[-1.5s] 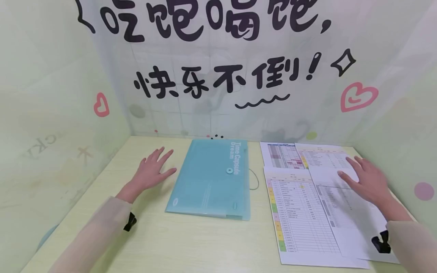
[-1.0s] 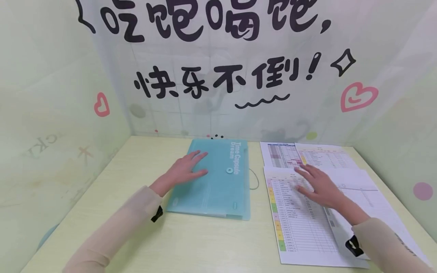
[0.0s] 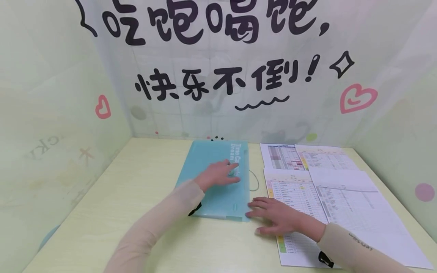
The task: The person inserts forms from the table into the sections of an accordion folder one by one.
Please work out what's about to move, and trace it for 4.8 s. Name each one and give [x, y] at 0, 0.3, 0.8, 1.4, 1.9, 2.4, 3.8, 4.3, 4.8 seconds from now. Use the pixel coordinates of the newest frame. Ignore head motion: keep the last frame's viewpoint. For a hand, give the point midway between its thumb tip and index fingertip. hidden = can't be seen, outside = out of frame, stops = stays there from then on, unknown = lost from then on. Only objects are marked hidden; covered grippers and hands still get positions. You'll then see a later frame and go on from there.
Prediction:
left hand: [233, 172] [236, 173] [239, 178] [238, 175] [236, 161] [232, 151] [223, 140] stops

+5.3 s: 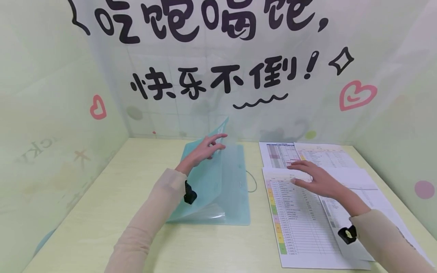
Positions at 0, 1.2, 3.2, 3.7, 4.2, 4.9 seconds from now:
white form with gray table: [360, 210] [360, 210] [360, 203] [355, 176] [334, 165] [306, 167]
right hand: [283, 175] [352, 183] [376, 181] [371, 159] [351, 156] [320, 157]

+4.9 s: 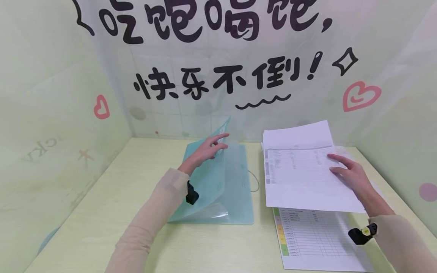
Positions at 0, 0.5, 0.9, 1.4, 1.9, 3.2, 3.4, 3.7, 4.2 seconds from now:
white form with gray table: [309, 168] [292, 165] [280, 161] [263, 160] [249, 164] [240, 166] [237, 166] stops
right hand: [323, 159] [309, 157] [298, 153] [281, 152] [264, 155] [243, 169] [238, 169] [232, 170] [228, 171]

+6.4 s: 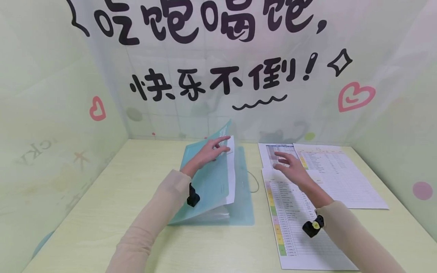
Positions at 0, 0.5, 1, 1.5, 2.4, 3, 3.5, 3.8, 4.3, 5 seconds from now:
form with orange header and multicolored margin: [307, 215] [307, 215] [307, 215] [307, 215] [307, 212] [307, 195] [302, 173] [299, 160] [288, 158] [268, 171]
right hand: [268, 159] [285, 168] [302, 187] [317, 197] [315, 198] [318, 183] [318, 167] [316, 156] [305, 157] [283, 170]

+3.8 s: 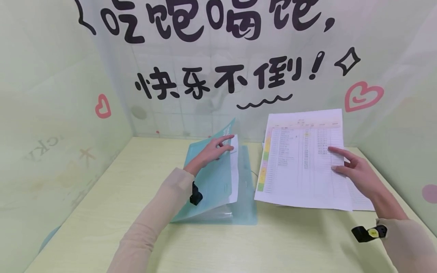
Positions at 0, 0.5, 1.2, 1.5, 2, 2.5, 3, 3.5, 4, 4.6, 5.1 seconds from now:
form with orange header and multicolored margin: [305, 159] [293, 157] [273, 171] [267, 172] [260, 170] [262, 167] [256, 168] [252, 169] [250, 170] [248, 171] [247, 173]
right hand: [322, 157] [311, 158] [288, 170] [283, 171] [274, 165] [276, 162] [267, 164] [258, 166] [252, 167] [247, 169] [242, 170]

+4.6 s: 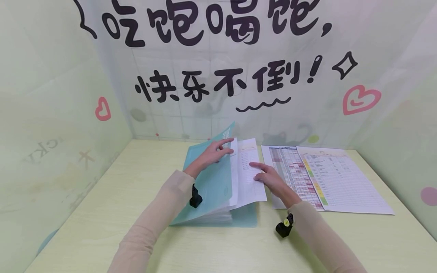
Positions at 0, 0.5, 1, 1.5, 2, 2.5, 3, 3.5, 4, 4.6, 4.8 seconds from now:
form with orange header and multicolored margin: [247, 173] [246, 175] [246, 176] [243, 176] [240, 177] [240, 181] stops
right hand: [246, 171] [242, 172] [245, 178] [239, 181] [234, 181] [231, 182] [235, 182] [251, 174] [294, 161] [346, 172] [356, 177]

